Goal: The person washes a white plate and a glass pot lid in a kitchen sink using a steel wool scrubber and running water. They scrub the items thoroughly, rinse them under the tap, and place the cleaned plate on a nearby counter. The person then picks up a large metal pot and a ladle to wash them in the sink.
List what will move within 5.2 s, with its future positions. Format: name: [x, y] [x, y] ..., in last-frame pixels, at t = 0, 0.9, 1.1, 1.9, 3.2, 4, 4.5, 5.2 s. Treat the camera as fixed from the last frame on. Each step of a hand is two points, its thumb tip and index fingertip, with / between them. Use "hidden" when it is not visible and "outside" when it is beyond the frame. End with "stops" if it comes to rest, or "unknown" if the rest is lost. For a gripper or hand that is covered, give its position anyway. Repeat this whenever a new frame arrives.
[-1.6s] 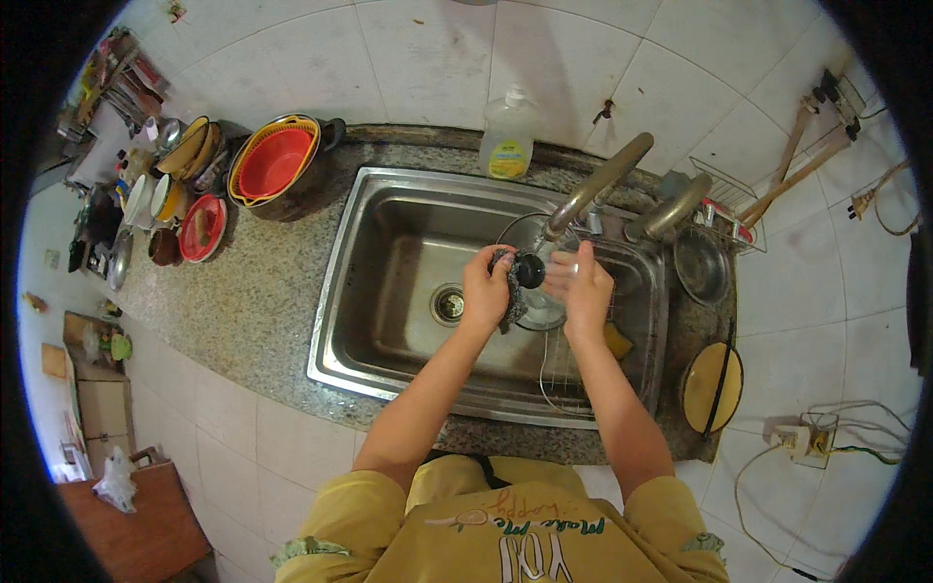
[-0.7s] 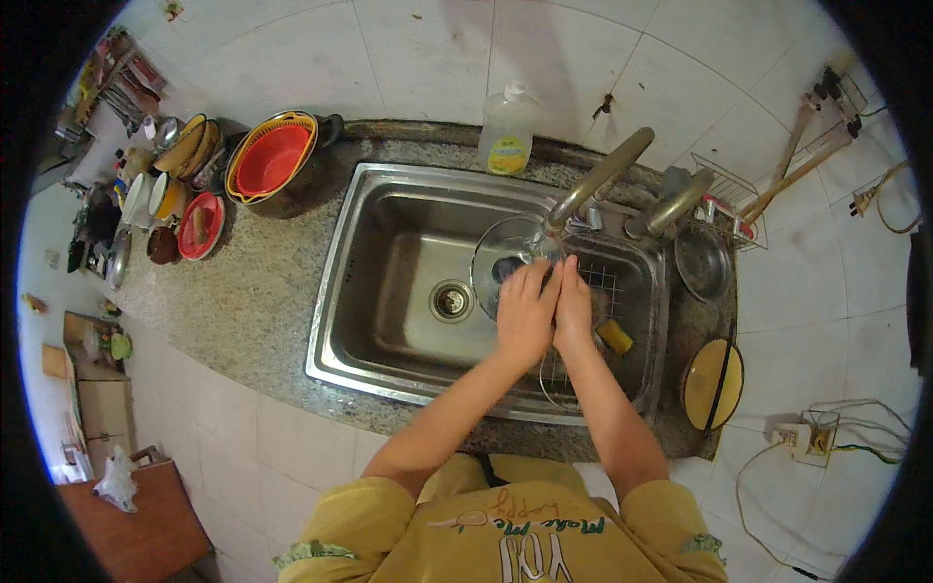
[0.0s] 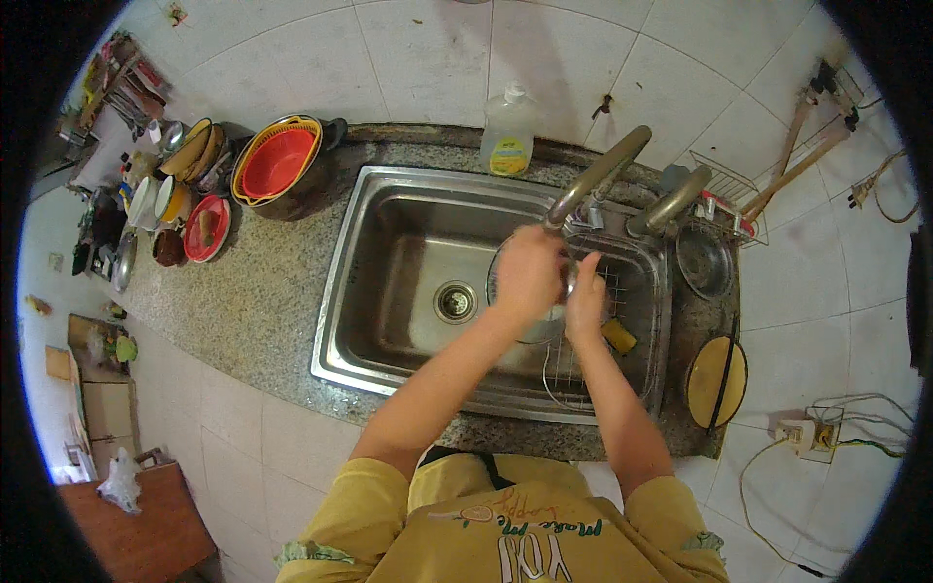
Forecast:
glass pot lid with black knob: [528, 284] [537, 277] [532, 282] [534, 287] [543, 259] [531, 284] [530, 285] [543, 281]
steel wool scrubber: [555, 259] [540, 236] [568, 265] [541, 257] [520, 291] [544, 253] [540, 246] [529, 234]
left hand: [556, 262]/[555, 251] [549, 255]/[549, 224] [559, 272]/[560, 249] [544, 276]/[549, 252] [534, 300]/[541, 281] [540, 259]/[548, 245] [539, 247]/[555, 223] [527, 252]/[542, 220]

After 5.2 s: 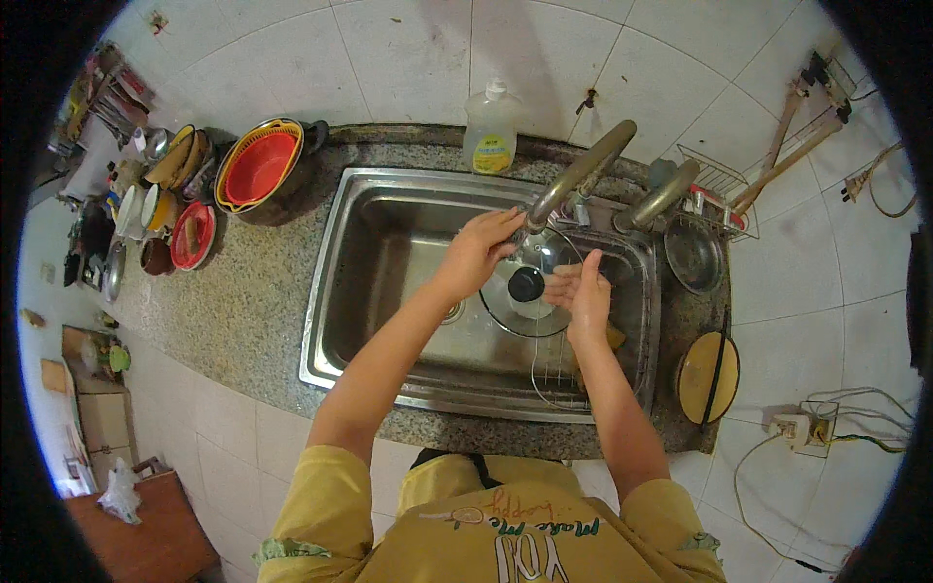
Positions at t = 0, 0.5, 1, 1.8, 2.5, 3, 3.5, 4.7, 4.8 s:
glass pot lid with black knob: [529, 281] [511, 272] [533, 263] [529, 258] [515, 291] [524, 276] [522, 250] [529, 277] [527, 276]
steel wool scrubber: [515, 233] [541, 248] [566, 262] [516, 291] [520, 228] [482, 244] [503, 302] [442, 273] [449, 269]
left hand: [513, 252]/[527, 219] [551, 263]/[563, 237] [555, 325]/[561, 316] [513, 309]/[517, 268] [531, 245]/[527, 209] [487, 239]/[485, 235] [496, 285]/[507, 280] [460, 299]/[456, 255] [463, 296]/[453, 248]
right hand: [599, 249]/[558, 273] [587, 243]/[551, 256] [586, 261]/[570, 259] [583, 262]/[563, 257] [581, 256]/[542, 268] [586, 247]/[559, 259] [583, 246]/[557, 247] [572, 249]/[552, 232] [573, 249]/[552, 232]

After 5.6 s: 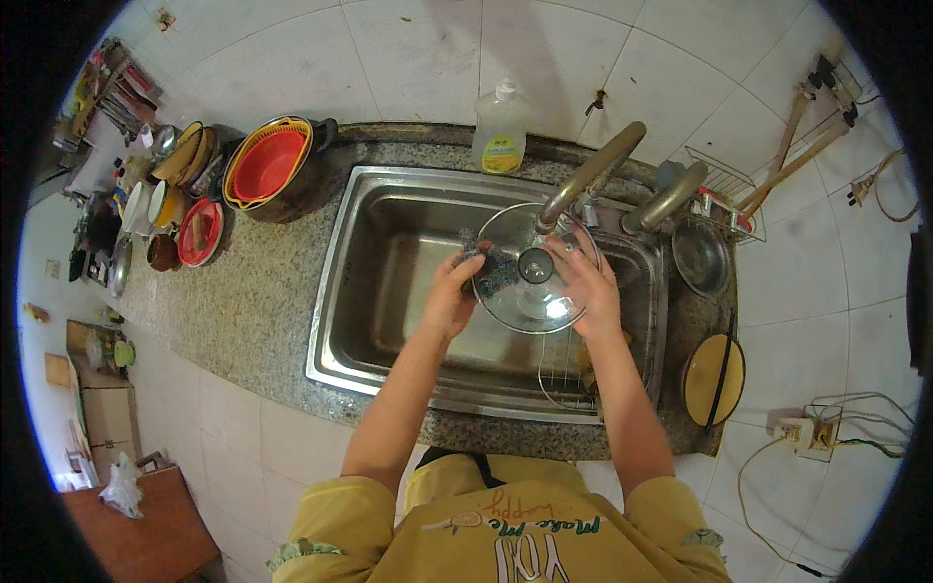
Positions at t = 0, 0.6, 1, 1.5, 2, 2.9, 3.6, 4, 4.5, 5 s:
glass pot lid with black knob: [535, 267] [524, 294] [533, 271] [538, 277] [537, 285] [535, 283] [530, 286] [534, 287] [516, 305] [514, 310]
steel wool scrubber: [490, 271] [488, 318] [486, 286] [498, 301] [495, 328] [499, 303] [503, 281] [494, 276] [537, 258] [534, 265]
left hand: [480, 259]/[484, 247] [475, 314]/[499, 299] [479, 315]/[495, 281] [486, 316]/[497, 301] [487, 346]/[498, 335] [492, 320]/[503, 297] [491, 290]/[507, 271] [499, 307]/[511, 264] [533, 283]/[542, 240] [540, 288]/[535, 237]
right hand: [578, 252]/[571, 228] [561, 266]/[550, 272] [586, 248]/[560, 248] [593, 258]/[567, 256] [590, 269]/[567, 269] [589, 262]/[563, 264] [579, 263]/[557, 266] [590, 265]/[565, 268] [561, 269]/[543, 277] [560, 271]/[542, 279]

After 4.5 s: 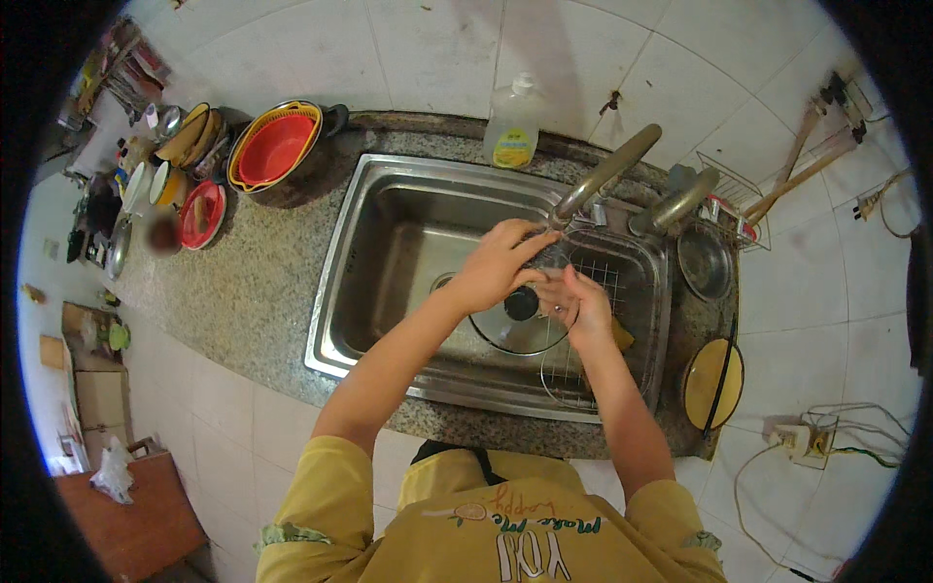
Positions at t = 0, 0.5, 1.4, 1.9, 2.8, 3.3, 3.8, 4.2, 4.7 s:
glass pot lid with black knob: [522, 300] [520, 304] [537, 276] [543, 285] [531, 292] [540, 247] [545, 251] [542, 261] [550, 242]
steel wool scrubber: [547, 254] [543, 260] [497, 252] [502, 259] [491, 250] [512, 280] [556, 267] [575, 282] [580, 355]
left hand: [542, 278]/[552, 236] [548, 284]/[545, 233] [524, 257]/[490, 233] [527, 284]/[504, 229] [517, 261]/[499, 222] [536, 300]/[514, 261] [532, 268]/[543, 245] [554, 272]/[568, 253] [562, 345]/[568, 330]
right hand: [569, 266]/[550, 273] [568, 268]/[549, 275] [584, 250]/[565, 254] [597, 261]/[578, 265] [574, 252]/[556, 275] [588, 248]/[561, 254] [576, 256]/[565, 271] [586, 252]/[571, 270] [583, 253]/[573, 248]

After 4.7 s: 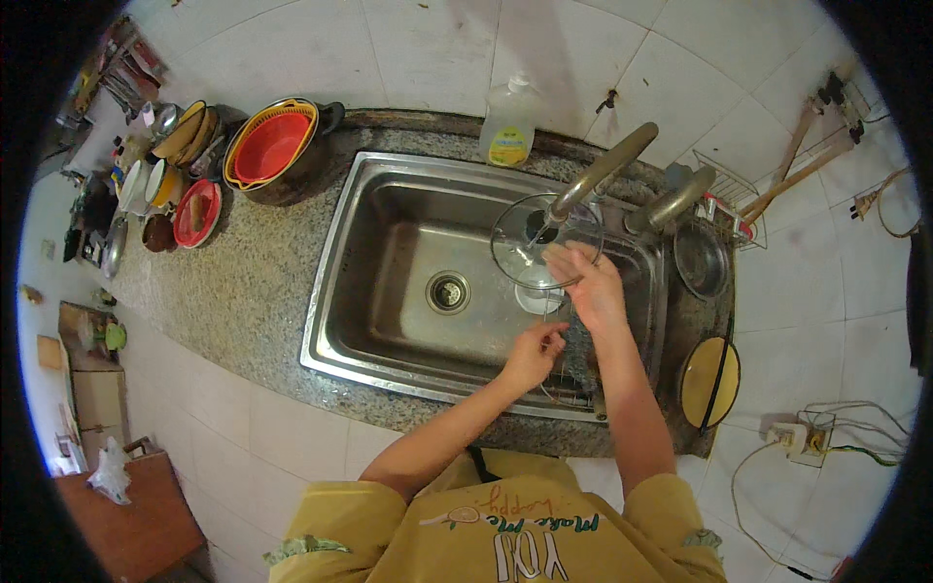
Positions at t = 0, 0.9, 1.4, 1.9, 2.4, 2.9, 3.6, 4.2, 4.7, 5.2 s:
glass pot lid with black knob: [545, 240] [521, 252] [513, 259] [511, 263] [494, 272] [506, 282] [488, 238] [508, 266] [527, 249] [524, 254]
left hand: [558, 343]/[564, 329] [464, 269]/[467, 251] [454, 284]/[450, 283] [441, 302]/[435, 288] [443, 269]/[460, 258] [459, 283]/[474, 274] [439, 261]/[452, 247] [485, 313]/[502, 291] [448, 287]/[437, 268] [458, 292]/[457, 255]
right hand: [578, 251]/[569, 247] [570, 253]/[551, 255] [551, 258]/[542, 259] [530, 274]/[527, 260] [538, 248]/[531, 256] [542, 233]/[536, 245] [525, 271]/[518, 252] [549, 243]/[537, 239] [553, 233]/[549, 218] [565, 239]/[555, 227]

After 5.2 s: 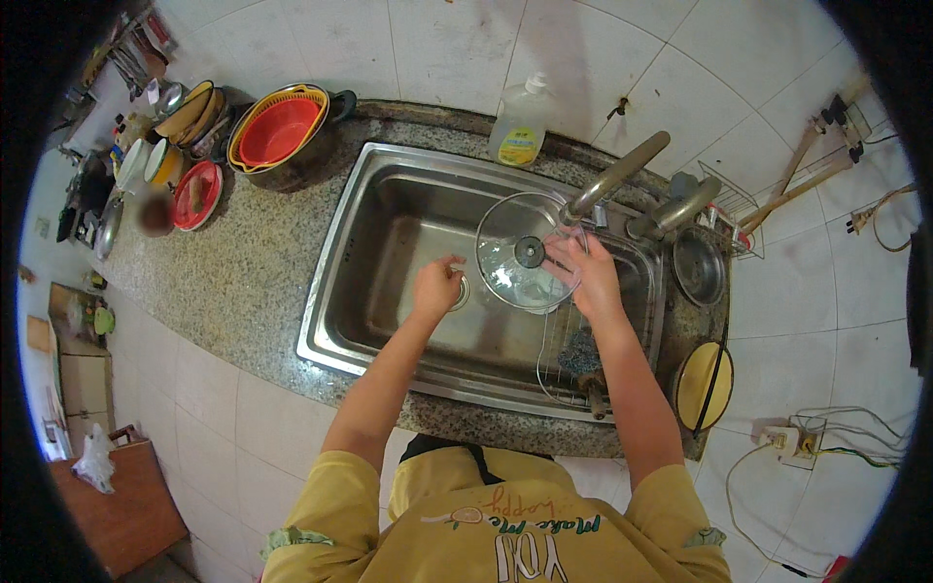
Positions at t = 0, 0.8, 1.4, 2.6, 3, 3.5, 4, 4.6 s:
glass pot lid with black knob: [531, 252] [516, 265] [541, 255] [532, 268] [532, 269] [557, 227] [500, 258] [524, 271]
left hand: [460, 288]/[461, 251] [507, 302]/[518, 261] [503, 217]/[513, 232] [530, 245]/[513, 213] [558, 273]/[572, 240] [539, 327]/[541, 283] [454, 269]/[442, 234] [475, 264]/[487, 261]
right hand: [572, 240]/[562, 227] [560, 252]/[544, 247] [591, 241]/[573, 239] [569, 261]/[554, 252] [582, 260]/[564, 252] [612, 249]/[595, 230] [556, 257]/[536, 270] [562, 289]/[557, 262]

